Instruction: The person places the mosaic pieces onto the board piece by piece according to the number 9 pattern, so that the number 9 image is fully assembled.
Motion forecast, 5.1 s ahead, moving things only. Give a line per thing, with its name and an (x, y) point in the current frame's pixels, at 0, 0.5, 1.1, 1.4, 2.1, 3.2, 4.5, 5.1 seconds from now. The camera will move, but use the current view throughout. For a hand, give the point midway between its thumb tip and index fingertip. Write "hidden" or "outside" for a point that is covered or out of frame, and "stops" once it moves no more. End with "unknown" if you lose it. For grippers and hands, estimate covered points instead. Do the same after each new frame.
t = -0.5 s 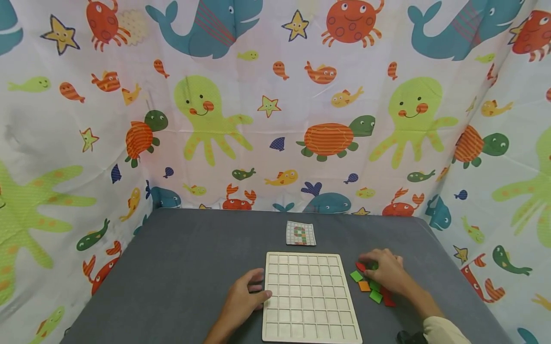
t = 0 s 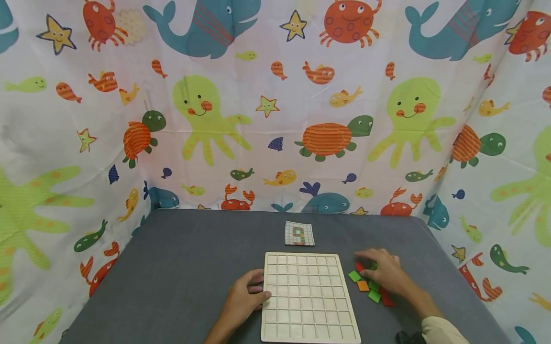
red quarter-circle tile: (359, 268) (358, 267) (354, 262) (349, 259) (333, 261) (305, 268) (294, 269) (292, 269)
right hand: (358, 263) (358, 262) (354, 256) (349, 254) (334, 257) (306, 262) (294, 264) (292, 264)

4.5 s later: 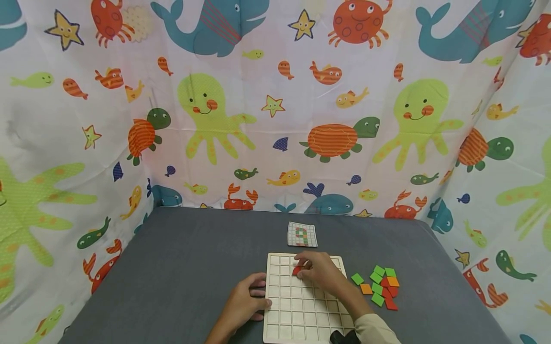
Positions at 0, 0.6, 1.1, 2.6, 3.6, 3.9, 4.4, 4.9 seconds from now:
right hand: (297, 265) (295, 265) (296, 265) (315, 261) (344, 261) (350, 262) (355, 267) (356, 270)

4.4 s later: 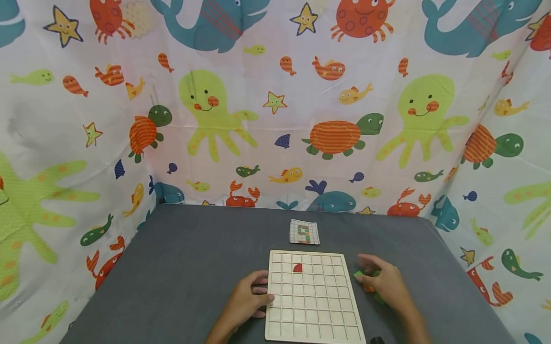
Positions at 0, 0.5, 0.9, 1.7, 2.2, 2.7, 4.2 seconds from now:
green square tile: (358, 275) (359, 275) (358, 274) (353, 269) (346, 268) (337, 266) (313, 268)
right hand: (358, 265) (358, 268) (358, 267) (355, 264) (347, 261) (337, 260) (314, 262)

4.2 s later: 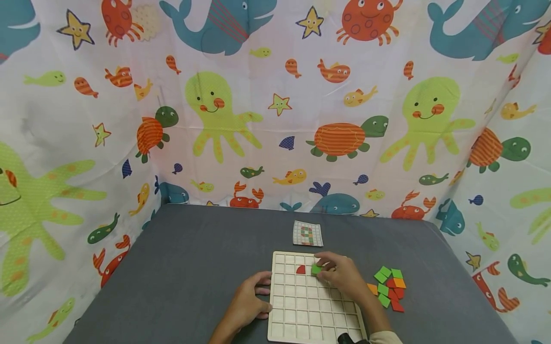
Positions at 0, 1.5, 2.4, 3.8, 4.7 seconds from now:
right hand: (318, 263) (317, 263) (347, 258) (396, 273) (398, 280)

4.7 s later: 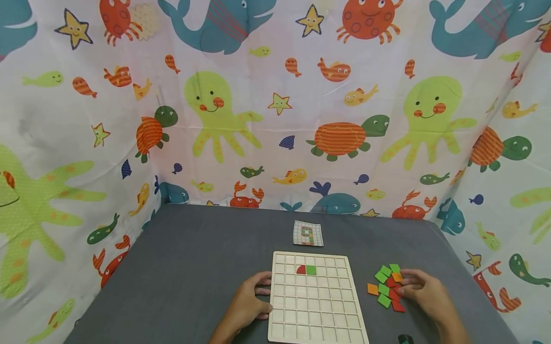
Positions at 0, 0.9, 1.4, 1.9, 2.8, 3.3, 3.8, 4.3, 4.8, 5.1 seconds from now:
red quarter-circle tile: (398, 289) (398, 287) (399, 286) (398, 282) (374, 267) (358, 264) (341, 265) (331, 268) (327, 271) (326, 272)
right hand: (399, 280) (400, 280) (399, 279) (399, 275) (374, 258) (358, 254) (343, 255) (333, 258) (329, 262) (328, 263)

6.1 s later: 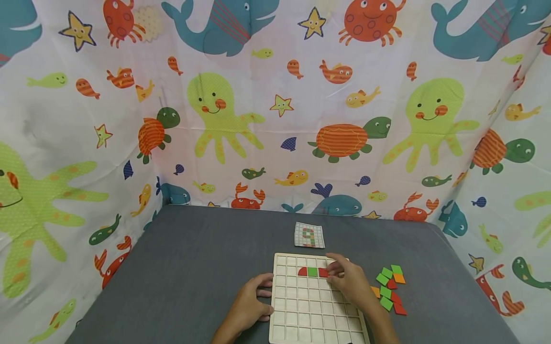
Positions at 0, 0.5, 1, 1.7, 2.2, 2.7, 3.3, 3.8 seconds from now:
right hand: (327, 265) (326, 267) (332, 263) (353, 259) (367, 261) (376, 265) stops

